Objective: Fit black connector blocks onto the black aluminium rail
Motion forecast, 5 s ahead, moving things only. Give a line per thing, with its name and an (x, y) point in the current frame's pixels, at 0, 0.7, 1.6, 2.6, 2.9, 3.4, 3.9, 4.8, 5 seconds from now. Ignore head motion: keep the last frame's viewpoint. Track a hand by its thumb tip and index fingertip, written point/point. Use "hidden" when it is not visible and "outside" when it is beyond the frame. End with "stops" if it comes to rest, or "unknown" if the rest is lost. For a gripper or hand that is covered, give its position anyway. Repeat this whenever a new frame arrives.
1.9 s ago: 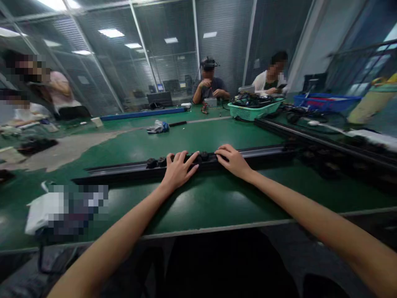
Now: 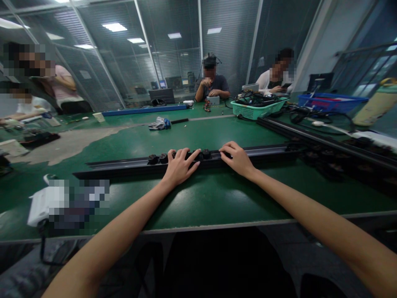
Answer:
black connector block: (227, 154) (231, 153) (235, 151) (235, 153) (235, 153) (236, 153) (236, 153) (241, 152) (242, 152)
right hand: (222, 153)/(218, 154) (225, 152)/(222, 153) (229, 152)/(227, 152) (229, 153)/(225, 152) (230, 153)/(226, 153) (231, 153)/(227, 153) (231, 153)/(228, 153) (235, 152)/(232, 152) (236, 152)/(233, 152)

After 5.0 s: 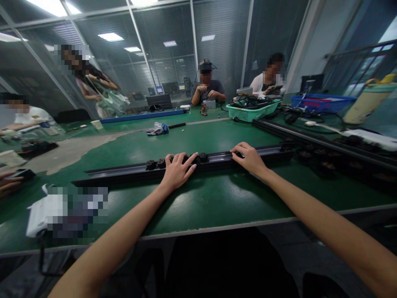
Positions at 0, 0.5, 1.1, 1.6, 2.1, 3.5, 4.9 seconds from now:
black connector block: (239, 154) (240, 153) (242, 153) (243, 151) (245, 151) (247, 151) (251, 150)
right hand: (234, 154)/(231, 154) (236, 154)/(234, 154) (238, 153)/(236, 153) (238, 153)/(236, 150) (237, 153)/(242, 150) (240, 152)/(242, 151) (244, 152)/(247, 149)

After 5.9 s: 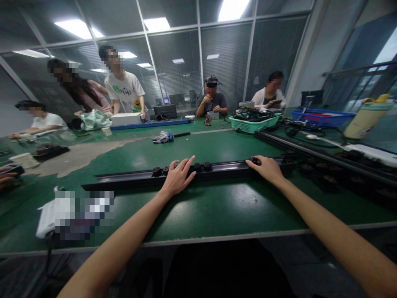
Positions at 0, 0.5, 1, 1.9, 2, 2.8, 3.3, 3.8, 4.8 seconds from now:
black connector block: (255, 161) (258, 160) (262, 160) (267, 159) (267, 159) (271, 157) (273, 157) (277, 157) (284, 156)
left hand: (195, 172)/(195, 157) (193, 173)/(194, 162) stops
right hand: (248, 162)/(252, 160) (250, 161)/(255, 159) (254, 160)/(259, 159) (259, 159)/(264, 159) (259, 159)/(264, 159) (263, 158)/(268, 159) (265, 158)/(268, 158) (269, 157)/(274, 158) (276, 156)/(281, 157)

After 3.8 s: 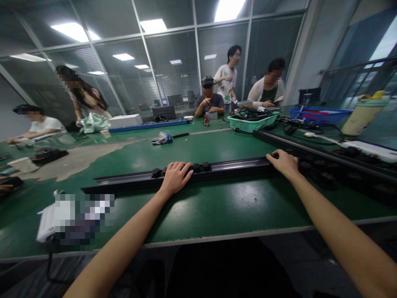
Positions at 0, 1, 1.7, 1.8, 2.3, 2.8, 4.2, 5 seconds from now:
black connector block: (275, 156) (282, 154) (286, 153) (287, 153) (294, 152) (307, 151) hidden hidden
right hand: (267, 155)/(272, 156) (274, 154)/(279, 156) (277, 154)/(283, 154) (278, 154)/(285, 154) (284, 154)/(292, 154) (301, 151)/(309, 148) (310, 148)/(316, 146) (234, 164)/(232, 158)

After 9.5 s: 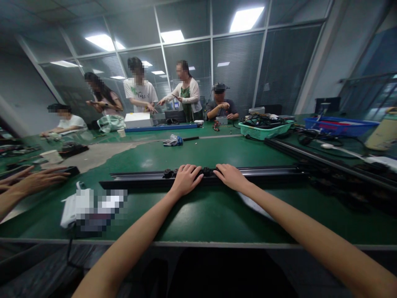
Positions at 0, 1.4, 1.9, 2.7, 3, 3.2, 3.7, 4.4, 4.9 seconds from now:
black connector block: (218, 171) (223, 171) (227, 170) (231, 170) (232, 170) (234, 170) (236, 169) stops
right hand: (214, 172)/(216, 170) (221, 170)/(222, 171) (225, 170)/(225, 170) (230, 170)/(231, 171) (229, 170)/(229, 171) (229, 170)/(228, 170) (231, 171)/(229, 165) (233, 170)/(230, 167) (234, 169)/(233, 167)

